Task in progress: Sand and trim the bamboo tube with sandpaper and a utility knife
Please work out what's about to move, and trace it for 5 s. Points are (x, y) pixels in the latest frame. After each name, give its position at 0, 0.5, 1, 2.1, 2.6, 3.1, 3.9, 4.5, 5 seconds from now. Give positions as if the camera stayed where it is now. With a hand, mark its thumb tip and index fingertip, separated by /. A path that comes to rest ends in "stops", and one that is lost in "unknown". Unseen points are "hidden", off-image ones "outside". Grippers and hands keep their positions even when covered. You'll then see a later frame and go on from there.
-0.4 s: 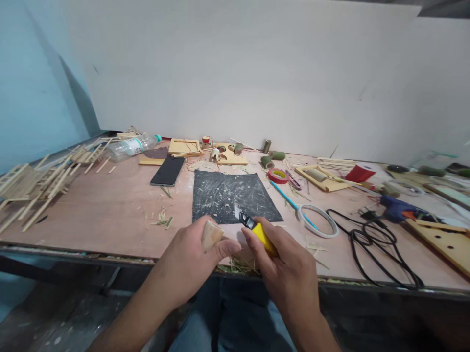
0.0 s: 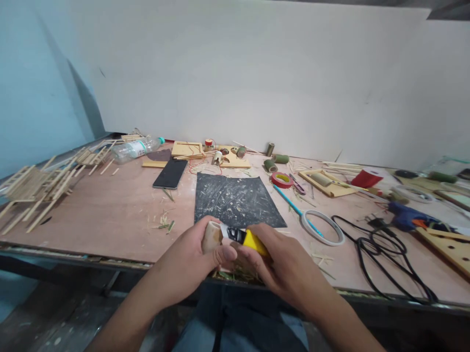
yellow and black utility knife: (248, 240) (248, 252) hidden (257, 239) (251, 255) (259, 241) (250, 254) (250, 256) (260, 243)
left hand: (236, 248)/(224, 237) (243, 254)/(225, 244) (247, 244)/(222, 243) (245, 241)/(223, 247) (242, 252)/(226, 242) (241, 248)/(225, 243) (245, 252)/(226, 238) (244, 259)/(227, 238) (244, 247)/(226, 245)
right hand: (245, 245)/(251, 249) (239, 255)/(252, 260) unknown

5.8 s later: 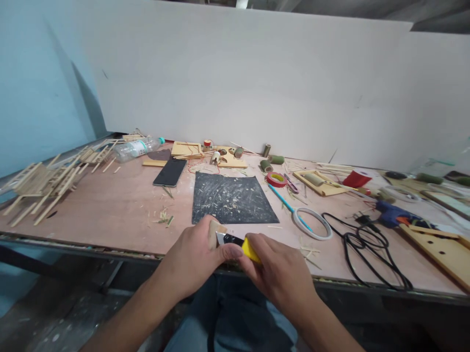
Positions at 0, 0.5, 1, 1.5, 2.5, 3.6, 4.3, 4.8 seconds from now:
short pale bamboo tube: (215, 233) (211, 231) (218, 233) (214, 232) (207, 223) (209, 228) (211, 229) (215, 228)
yellow and black utility knife: (246, 246) (250, 236) (247, 246) (257, 229) (245, 226) (242, 236) (241, 241) (248, 224)
left hand: (239, 238)/(219, 235) (237, 244)/(219, 234) (240, 241)/(223, 233) (234, 231)/(222, 232) (223, 224)/(221, 227) (236, 227)/(217, 237) (234, 238)/(220, 228) (236, 225)/(216, 235)
right hand: (238, 248)/(250, 255) (240, 240)/(254, 252) (236, 249)/(251, 257) (246, 228)/(259, 244) (238, 228)/(238, 231) (236, 235)/(235, 218) (233, 247)/(226, 227) (241, 228)/(241, 210)

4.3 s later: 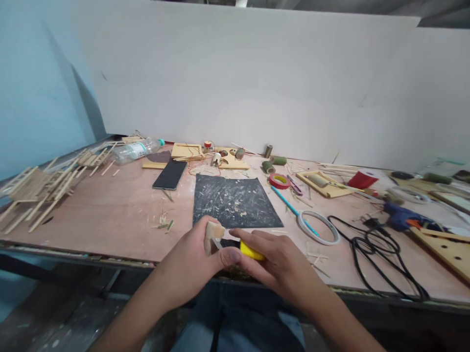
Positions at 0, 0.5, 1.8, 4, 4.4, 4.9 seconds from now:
yellow and black utility knife: (245, 248) (251, 229) (249, 233) (247, 237) (247, 248) (254, 227)
left hand: (237, 245)/(222, 233) (239, 231)/(218, 241) (239, 239)/(222, 233) (242, 242)/(222, 236) (242, 243)/(220, 233) (234, 229)/(221, 232)
right hand: (236, 255)/(228, 233) (244, 234)/(244, 214) (240, 236)/(242, 217) (238, 241)/(238, 220) (238, 250)/(233, 229) (244, 228)/(246, 212)

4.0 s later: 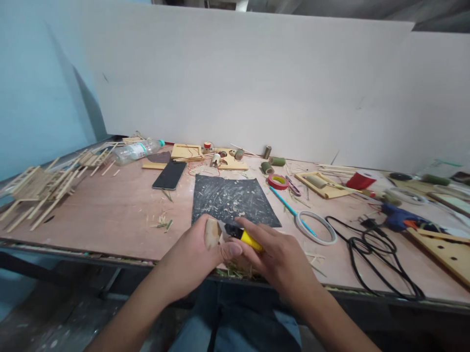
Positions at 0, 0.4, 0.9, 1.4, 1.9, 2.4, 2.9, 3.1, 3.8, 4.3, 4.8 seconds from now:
short pale bamboo tube: (212, 234) (214, 233) (211, 232) (216, 198) (224, 196) (228, 194) (226, 194) (225, 191) stops
yellow and black utility knife: (245, 237) (244, 247) (252, 226) (251, 182) (250, 184) (259, 186) (259, 187) (260, 188) (245, 192) (239, 196) (238, 194)
left hand: (240, 240)/(220, 235) (239, 242)/(219, 233) (232, 228)/(220, 231) (236, 203)/(227, 206) (241, 201)/(233, 202) (244, 199)/(237, 199) (240, 201)/(236, 198) (240, 197)/(235, 197) (241, 192)/(230, 197) (243, 196)/(230, 200) (243, 193)/(226, 200)
right hand: (236, 240)/(236, 219) (236, 249)/(231, 228) (242, 227)/(244, 212) (242, 185)/(250, 193) (235, 188)/(234, 193) (241, 180)/(248, 193) (240, 182)/(249, 195) (242, 185)/(246, 193) (244, 195)/(235, 183) (244, 200)/(234, 189) (244, 201)/(237, 189)

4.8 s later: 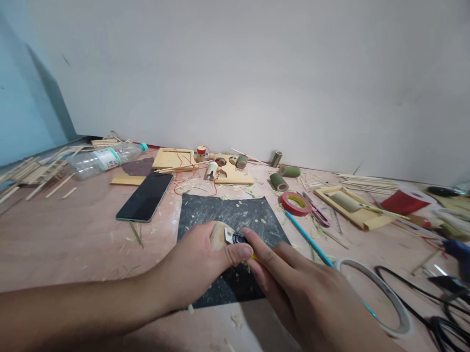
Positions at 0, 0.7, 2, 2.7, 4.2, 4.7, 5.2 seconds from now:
short pale bamboo tube: (219, 237) (223, 237) (222, 255) (214, 259) (212, 257) (220, 266) (228, 288)
yellow and black utility knife: (246, 245) (258, 234) (273, 251) (252, 277) (251, 272) (286, 226) (280, 237)
left hand: (254, 243)/(225, 251) (251, 233)/(236, 249) (237, 266)/(242, 256) (252, 275)/(233, 261) (256, 271)/(233, 267) (258, 279)/(230, 276) (278, 335)/(241, 300)
right hand: (257, 265)/(243, 232) (262, 242)/(249, 216) (268, 256)/(254, 229) (254, 287)/(230, 249) (252, 275)/(233, 242) (276, 229)/(268, 203) (271, 240)/(264, 211)

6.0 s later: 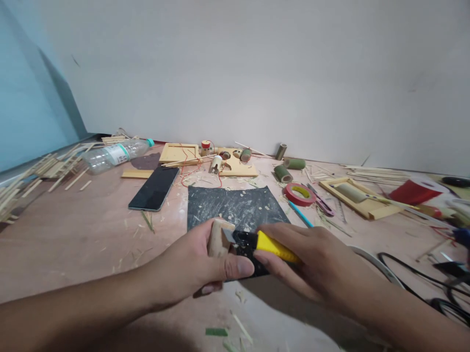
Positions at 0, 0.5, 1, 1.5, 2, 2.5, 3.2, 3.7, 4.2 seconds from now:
short pale bamboo tube: (220, 240) (216, 238) (218, 236) (217, 234) (226, 247) (227, 257) (220, 249) (220, 240) (220, 240)
yellow and black utility knife: (264, 243) (259, 249) (265, 237) (262, 232) (273, 225) (282, 223) (278, 221) (269, 238) (260, 255)
left hand: (256, 257)/(234, 246) (254, 241)/(228, 249) (252, 243)/(226, 245) (248, 233)/(225, 251) (237, 223)/(239, 251) (252, 280)/(238, 246) (233, 220)/(241, 235) (240, 248)/(231, 248) (255, 254)/(231, 250)
right hand: (258, 250)/(265, 252) (256, 257)/(248, 226) (262, 243)/(253, 216) (263, 239)/(255, 213) (267, 229)/(260, 211) (270, 228)/(271, 211) (268, 226)/(266, 213) (260, 242)/(257, 240) (249, 261)/(255, 264)

